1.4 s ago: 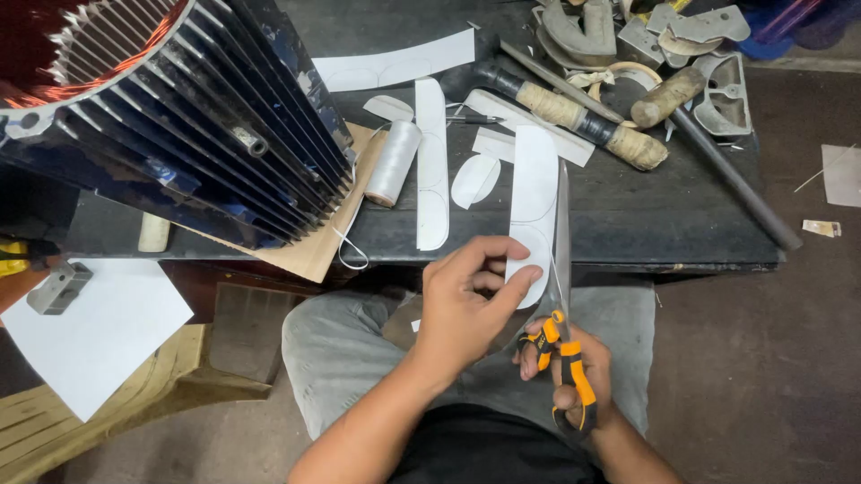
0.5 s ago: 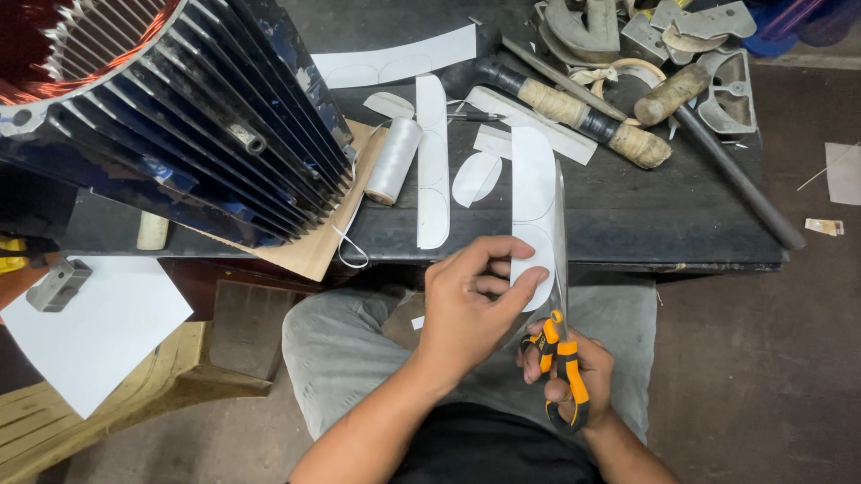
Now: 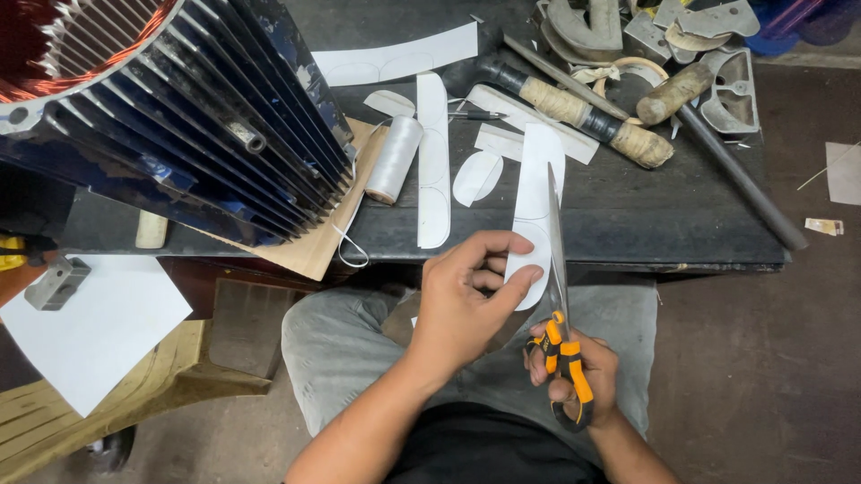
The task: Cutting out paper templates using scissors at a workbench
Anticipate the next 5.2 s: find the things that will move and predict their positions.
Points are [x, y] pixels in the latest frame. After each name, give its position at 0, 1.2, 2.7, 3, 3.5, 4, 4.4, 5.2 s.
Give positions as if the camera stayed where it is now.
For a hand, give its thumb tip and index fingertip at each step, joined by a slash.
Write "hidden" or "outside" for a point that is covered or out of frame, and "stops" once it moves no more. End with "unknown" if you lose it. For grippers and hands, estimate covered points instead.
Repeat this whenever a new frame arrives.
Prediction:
orange and black scissors: [558, 317] [556, 315] [561, 319] [559, 319] [556, 318] [551, 320] [550, 321] [566, 286]
short white paper template strip: [537, 212] [541, 216] [556, 226] [559, 222] [562, 222] [561, 226] [565, 236] [528, 219]
oval white paper cutout: hidden hidden hidden hidden hidden hidden [485, 267] [470, 179]
left hand: [535, 269]/[525, 253] [522, 280]/[525, 256] [528, 286]/[533, 267] [521, 284]/[529, 266] [510, 284]/[518, 266] [498, 284]/[508, 265] [488, 274]/[505, 263] [463, 200]/[480, 152]
right hand: [556, 394]/[534, 333] [562, 394]/[533, 328] [568, 398]/[539, 334] [566, 396]/[540, 333] [567, 394]/[539, 337] [562, 393]/[536, 342] [562, 393]/[537, 339] [564, 344]/[545, 312]

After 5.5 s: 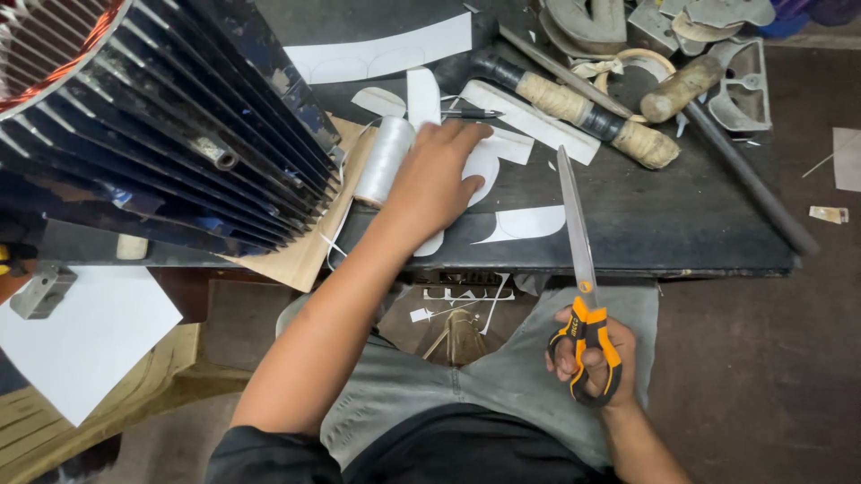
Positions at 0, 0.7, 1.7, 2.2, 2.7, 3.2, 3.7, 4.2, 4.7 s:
orange and black scissors: [585, 289] [610, 311] [566, 330] [564, 326] stops
short white paper template strip: [529, 223] [541, 250] [524, 265] [523, 267] [518, 264] [515, 262] [509, 254] [504, 252] [501, 245]
left hand: [476, 183]/[487, 132] [522, 257]/[518, 244] [537, 263]/[515, 272] [542, 266]/[505, 287] [536, 263]/[509, 281] [535, 260]/[506, 278] [530, 256]/[498, 268] [528, 257]/[499, 256] [523, 257]/[500, 235]
right hand: [586, 355]/[560, 318] [616, 382]/[581, 338] [557, 415]/[534, 335] [555, 405]/[535, 331] [556, 405]/[535, 333] [553, 403]/[535, 335] [556, 404]/[536, 338] [555, 407]/[535, 343] [557, 406]/[540, 346]

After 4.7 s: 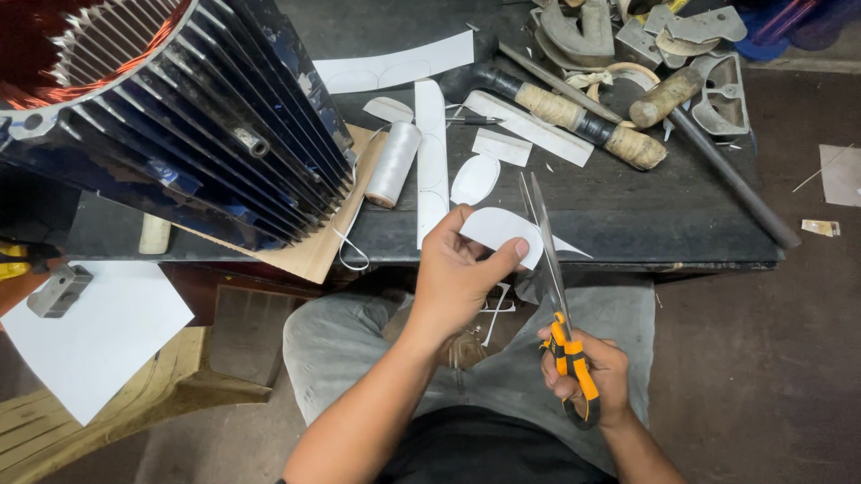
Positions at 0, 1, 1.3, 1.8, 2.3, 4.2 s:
orange and black scissors: [558, 319] [556, 327] [552, 328] [572, 312] [567, 314] [625, 162]
short white paper template strip: [503, 234] [497, 232] [494, 235] [481, 174] stops
left hand: [524, 244]/[502, 225] [511, 248]/[497, 221] [508, 250]/[495, 229] [481, 190]/[483, 138] [464, 256]/[428, 214] [773, 386]/[742, 376]
right hand: [558, 390]/[541, 337] [560, 399]/[543, 342] [554, 403]/[540, 345] [570, 375]/[554, 332] [571, 375]/[550, 336] [585, 237]/[602, 186]

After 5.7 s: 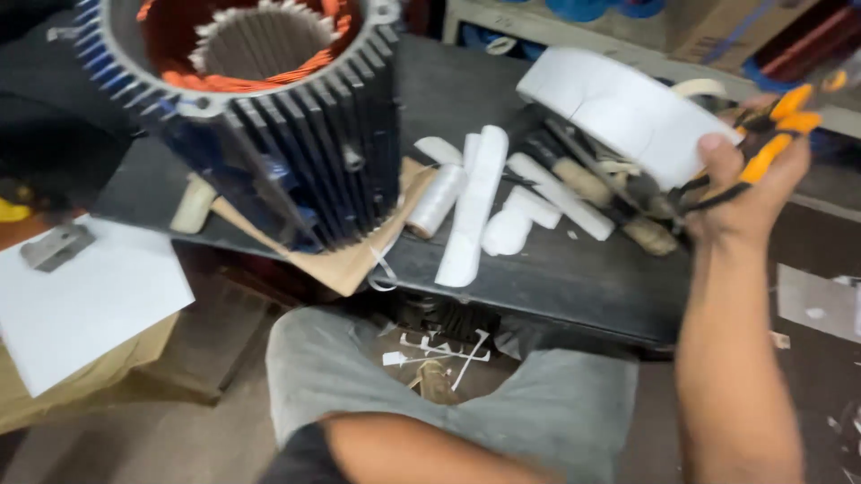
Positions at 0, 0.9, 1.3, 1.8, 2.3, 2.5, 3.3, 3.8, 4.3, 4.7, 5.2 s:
orange and black scissors: [800, 108] [609, 366] [603, 359] [602, 356] [595, 355] [590, 350] [566, 391] [569, 375] stops
long white paper strip with drawn arches: [626, 110] [564, 290] [579, 305] [566, 298] [558, 294] [549, 289] [577, 210] [603, 241] [596, 251] [595, 246] [591, 236]
left hand: outside [602, 309]/[586, 304] [597, 311]/[583, 315] [593, 306]/[580, 310] [586, 306]/[585, 308] [582, 303]/[581, 307] [539, 291]/[520, 199] [557, 317]/[574, 269] [555, 318]/[571, 266] [556, 317]/[573, 265] [558, 320]/[569, 241]
right hand: [711, 139]/[758, 109] [577, 450]/[568, 350] [572, 445]/[565, 357] [571, 443]/[565, 357] [569, 426]/[565, 364] [557, 413]/[564, 362] [567, 474]/[541, 398] [552, 443]/[544, 386] [536, 426]/[544, 390] [546, 439]/[545, 393] [546, 436]/[544, 394]

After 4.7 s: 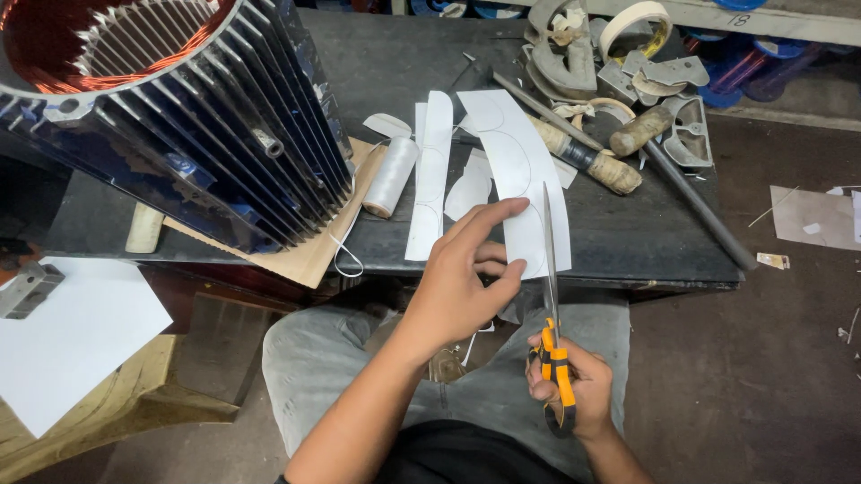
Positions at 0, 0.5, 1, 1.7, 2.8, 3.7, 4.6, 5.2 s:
long white paper strip with drawn arches: [525, 177] [519, 167] [522, 150] [535, 177] [525, 183] [539, 224] [545, 228] [542, 234]
left hand: [519, 265]/[527, 208] [521, 267]/[517, 184] [514, 246]/[510, 166] [528, 272]/[526, 189] [523, 224]/[516, 150] [528, 238]/[537, 175] [537, 255]/[547, 191] [534, 264]/[546, 200]
right hand: [534, 389]/[531, 345] [534, 386]/[531, 346] [527, 390]/[528, 348] [532, 379]/[528, 336] [515, 365]/[519, 337] [523, 361]/[527, 318] [523, 339]/[527, 337] [521, 341]/[530, 313]

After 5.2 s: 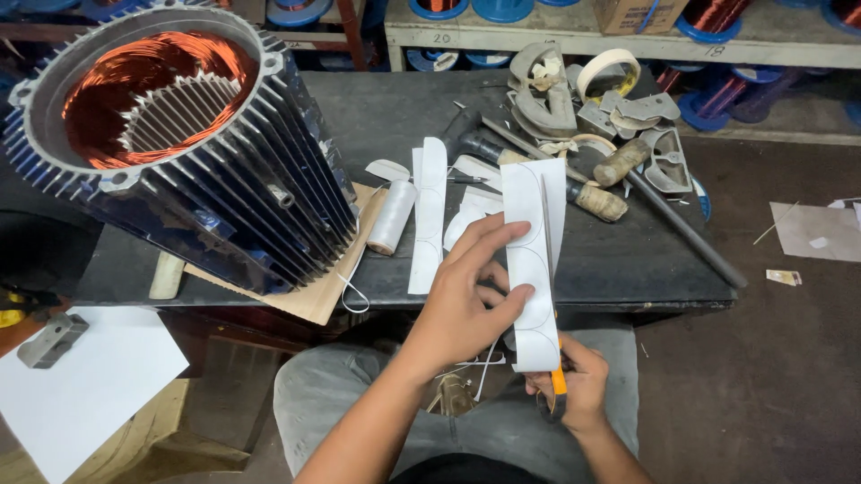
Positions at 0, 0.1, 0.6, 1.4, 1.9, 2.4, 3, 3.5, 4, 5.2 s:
orange and black scissors: [558, 366] [558, 366] [558, 334] [538, 271] [640, 174] [648, 252] [607, 331] [586, 329] [570, 329] [544, 324]
long white paper strip with drawn arches: [530, 262] [531, 262] [534, 256] [383, 338] [441, 273] [505, 220] [470, 267] [451, 270] [441, 273] [417, 244]
narrow plain white paper strip: hidden hidden [562, 212] [495, 275] [575, 181] [578, 191] stops
left hand: [526, 291]/[531, 232] [523, 289]/[529, 231] [528, 285]/[535, 229] [380, 325]/[359, 285] [438, 273]/[421, 241] [512, 283]/[493, 244] [557, 266]/[538, 265] [550, 278]/[523, 272] [533, 277]/[504, 271] [505, 266]/[494, 257]
right hand: [523, 367]/[531, 339] [521, 364]/[531, 339] [538, 343]/[528, 314] [566, 307]/[568, 269] [612, 227]/[663, 183] [564, 279]/[590, 259] [614, 420]/[572, 336] [585, 413]/[552, 340] [567, 409]/[539, 341] [543, 400]/[523, 346]

